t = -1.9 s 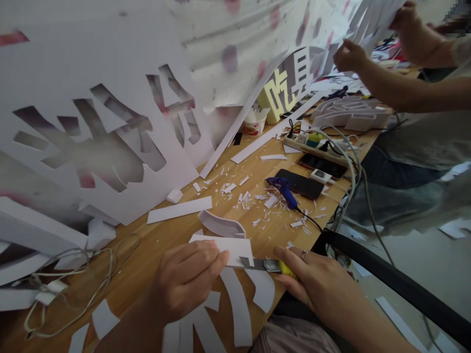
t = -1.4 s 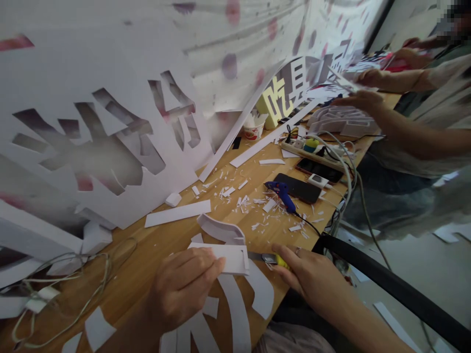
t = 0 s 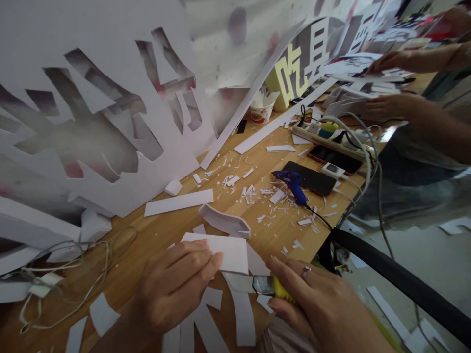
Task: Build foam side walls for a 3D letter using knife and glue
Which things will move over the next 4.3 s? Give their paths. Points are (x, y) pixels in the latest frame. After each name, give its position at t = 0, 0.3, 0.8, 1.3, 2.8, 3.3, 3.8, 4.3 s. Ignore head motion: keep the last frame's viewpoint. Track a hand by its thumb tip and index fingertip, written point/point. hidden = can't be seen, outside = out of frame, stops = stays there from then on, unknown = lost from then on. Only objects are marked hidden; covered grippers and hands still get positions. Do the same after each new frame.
yellow utility knife: (286, 290) (286, 288) (283, 285) (281, 280) (302, 255) (288, 287) (296, 280) (285, 283)
short white foam strip: (220, 252) (219, 251) (219, 250) (219, 251) (223, 257) (225, 257) (222, 264) hidden
left hand: (212, 260)/(222, 260) (210, 260)/(222, 258) (212, 257)/(224, 256) (214, 260)/(221, 258) (205, 276)/(229, 273) (205, 270)/(225, 271) (197, 286)/(222, 280) unknown
right hand: (274, 297)/(267, 267) (273, 294)/(266, 264) (273, 290)/(265, 263) (268, 286)/(264, 262) (295, 252)/(287, 246) (276, 294)/(269, 269) (287, 275)/(278, 263) (274, 290)/(270, 267)

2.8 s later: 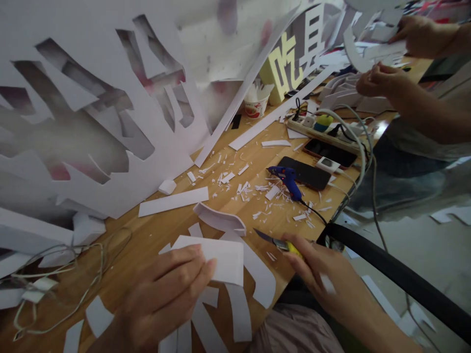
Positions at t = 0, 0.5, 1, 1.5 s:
yellow utility knife: (296, 252) (281, 286) (289, 279) (279, 282)
left hand: (196, 280)/(220, 276) (197, 274)/(217, 273) (187, 291)/(213, 283) unknown
right hand: (288, 250)/(281, 244) (268, 295)/(263, 268) (279, 275)/(272, 262) (267, 291)/(265, 265)

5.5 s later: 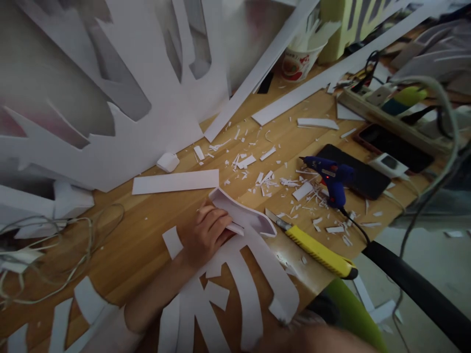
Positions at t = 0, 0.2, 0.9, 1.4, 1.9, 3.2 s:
short white foam strip: (230, 226) (228, 229) (190, 243) (232, 225) (234, 227) (222, 213)
left hand: (230, 226)/(233, 221) (221, 228)/(231, 223) (203, 247)/(196, 245) (235, 225)/(234, 223) (233, 229)/(233, 234) (230, 219)/(239, 223)

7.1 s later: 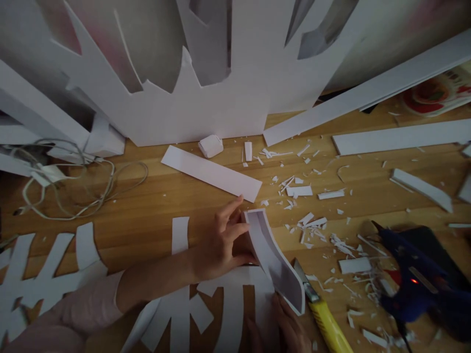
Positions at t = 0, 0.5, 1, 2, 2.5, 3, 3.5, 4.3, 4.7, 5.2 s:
yellow utility knife: (324, 319) (324, 319) (324, 319) (324, 319) (324, 319) (324, 319) (320, 311) outside outside outside
short white foam strip: (244, 233) (244, 234) (244, 235) (247, 229) (249, 227) (247, 243) (250, 253) (232, 320) outside outside
left hand: (256, 264)/(250, 227) (257, 262)/(249, 226) (254, 259)/(256, 236) (253, 261)/(254, 233) (254, 262)/(255, 235) (253, 264)/(253, 238) (255, 261)/(253, 241) (192, 299)/(212, 318) unknown

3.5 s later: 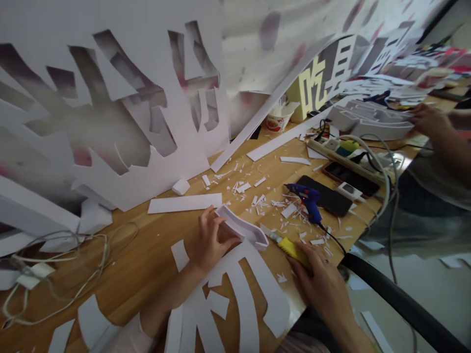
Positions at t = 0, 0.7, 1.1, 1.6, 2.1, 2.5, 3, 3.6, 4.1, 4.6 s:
yellow utility knife: (291, 250) (286, 263) (271, 289) (252, 304) (251, 308) (251, 314) (252, 315) (250, 320) (248, 306) (246, 298)
short white foam strip: (230, 231) (225, 254) (238, 309) (236, 284) (238, 278) (235, 280) hidden hidden (224, 304) (220, 298)
left hand: (236, 237)/(226, 221) (199, 254)/(213, 256) (210, 322)/(219, 265) (228, 319)/(233, 271) (235, 326)/(240, 274) (232, 331)/(234, 280) unknown
right hand: (291, 256)/(293, 244) (269, 269)/(267, 265) (250, 309)/(256, 300) (262, 340)/(242, 313) (260, 349)/(235, 305) outside/(237, 316) outside/(237, 314) outside/(237, 302) (243, 332)/(235, 294) (241, 325)/(241, 306)

